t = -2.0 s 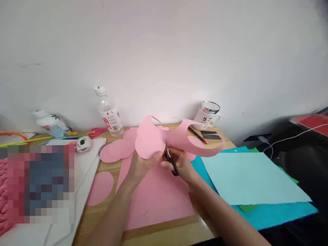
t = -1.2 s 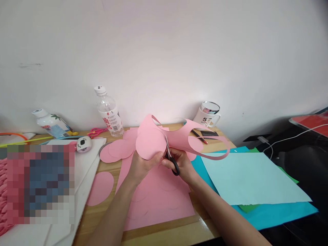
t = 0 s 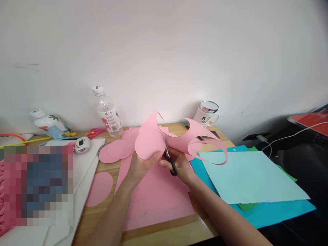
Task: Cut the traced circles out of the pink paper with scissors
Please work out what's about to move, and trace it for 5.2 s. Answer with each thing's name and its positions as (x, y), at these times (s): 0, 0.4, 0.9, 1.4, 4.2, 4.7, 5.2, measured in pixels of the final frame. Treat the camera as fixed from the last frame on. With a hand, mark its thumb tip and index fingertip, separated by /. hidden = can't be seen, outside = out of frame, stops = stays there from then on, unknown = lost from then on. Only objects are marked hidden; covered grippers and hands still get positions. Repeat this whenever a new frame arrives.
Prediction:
black-handled scissors: (169, 159) (169, 159) (169, 159) (168, 159) hidden hidden (179, 176)
pink sheet with traced circles and cutouts: (177, 141) (176, 143) (177, 143) (179, 146) (182, 157) (174, 149) (158, 140)
left hand: (162, 152)/(156, 139) (161, 151)/(158, 146) (160, 150)/(158, 146) (160, 152)/(157, 145) (160, 150)/(156, 143) (154, 146)/(152, 142) (138, 138)/(140, 132)

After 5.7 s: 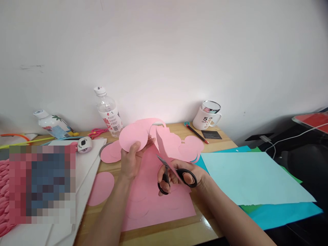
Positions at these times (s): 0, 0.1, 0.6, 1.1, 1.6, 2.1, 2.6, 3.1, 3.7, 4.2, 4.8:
black-handled scissors: (175, 174) (173, 174) (167, 176) (168, 159) stops
pink sheet with traced circles and cutouts: (163, 139) (164, 140) (166, 138) (168, 134) (172, 137) (173, 137) (173, 137) (174, 138) (175, 141) stops
pink paper circle: hidden hidden (135, 138) (143, 140) (150, 143) stops
left hand: (143, 140)/(143, 131) (144, 140)/(143, 130) (144, 141)/(144, 135) (152, 144)/(149, 134) (158, 151)/(157, 145) (160, 151)/(157, 144) (160, 151)/(158, 145) (157, 150)/(157, 146) (160, 152)/(156, 143) stops
right hand: (194, 182)/(167, 187) (189, 182)/(166, 185) (169, 196)/(160, 188) (166, 167)/(160, 165) (162, 166)/(164, 162) (162, 164)/(167, 162) (162, 163)/(163, 161) (161, 161)/(165, 163) (160, 165)/(165, 162) (160, 165)/(164, 162) (160, 163)/(164, 165)

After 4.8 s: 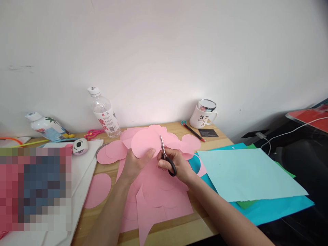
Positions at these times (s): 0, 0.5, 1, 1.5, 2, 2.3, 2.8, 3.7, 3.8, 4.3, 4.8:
pink sheet with traced circles and cutouts: (171, 142) (171, 143) (171, 144) (171, 145) (170, 147) (170, 150) stops
right hand: (156, 163)/(161, 165) (155, 164)/(161, 163) (156, 164)/(161, 163) (156, 163)/(159, 163) (156, 163)/(161, 166) (155, 165)/(158, 158) (155, 164)/(159, 157) (156, 163)/(159, 161) (156, 163)/(159, 161) (156, 163)/(162, 159) (156, 162)/(160, 157)

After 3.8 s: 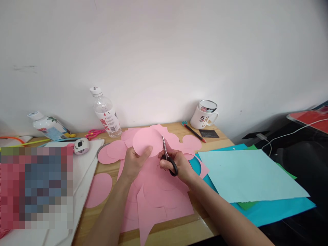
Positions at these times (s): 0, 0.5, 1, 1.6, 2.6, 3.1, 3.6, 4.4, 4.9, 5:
black-handled scissors: (168, 157) (168, 157) (168, 157) (177, 148) (186, 152) (181, 145) (164, 166) (163, 161) stops
pink sheet with traced circles and cutouts: (173, 150) (173, 151) (173, 151) (166, 154) (155, 140) (137, 133) (124, 135) (135, 144) (137, 141) (137, 141)
pink paper circle: (148, 142) (148, 144) (148, 143) (131, 141) hidden hidden hidden hidden hidden hidden
left hand: (152, 147)/(151, 149) (153, 149)/(152, 148) (152, 148)/(151, 150) (158, 150)/(147, 134) (141, 143)/(141, 143) (158, 147)/(138, 156) (142, 140)/(129, 162) (154, 145)/(150, 152) (155, 147)/(149, 147) (154, 146)/(149, 147)
right hand: (157, 163)/(159, 161) (157, 163)/(163, 159) (157, 162)/(161, 158) (169, 150)/(169, 148) (174, 150)/(184, 140) (169, 144)/(173, 143) (153, 178)/(154, 165) (155, 172)/(155, 162) (155, 170)/(158, 161) (153, 168)/(158, 162)

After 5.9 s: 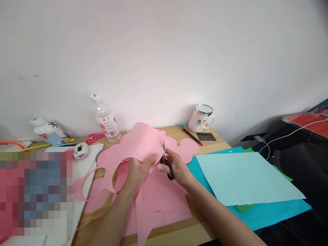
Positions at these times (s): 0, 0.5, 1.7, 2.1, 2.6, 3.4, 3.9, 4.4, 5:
left hand: (156, 154)/(150, 150) (157, 155)/(150, 146) (156, 153)/(151, 153) (156, 154)/(150, 152) (158, 156)/(150, 157) (156, 156)/(150, 159) (155, 156)/(152, 154) (155, 156)/(150, 156) (152, 157)/(149, 148)
right hand: (155, 169)/(160, 160) (155, 167)/(161, 164) (155, 167)/(163, 164) (155, 166)/(161, 165) (156, 168)/(167, 158) (155, 168)/(163, 163) (155, 167)/(161, 164) (156, 170)/(166, 162) (156, 170)/(165, 162)

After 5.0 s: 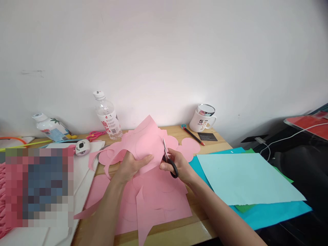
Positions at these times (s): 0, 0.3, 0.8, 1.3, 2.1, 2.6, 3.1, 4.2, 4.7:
pink sheet with traced circles and cutouts: (142, 141) (142, 141) (144, 144) (147, 141) (152, 138) (147, 138) stops
left hand: (154, 155)/(151, 146) (153, 156)/(149, 144) (154, 159)/(150, 153) unknown
right hand: (158, 168)/(166, 161) (158, 167)/(161, 161) (158, 171)/(160, 155) (158, 170)/(162, 162) (159, 156)/(166, 155) (155, 164)/(160, 149) (156, 164)/(161, 154) stops

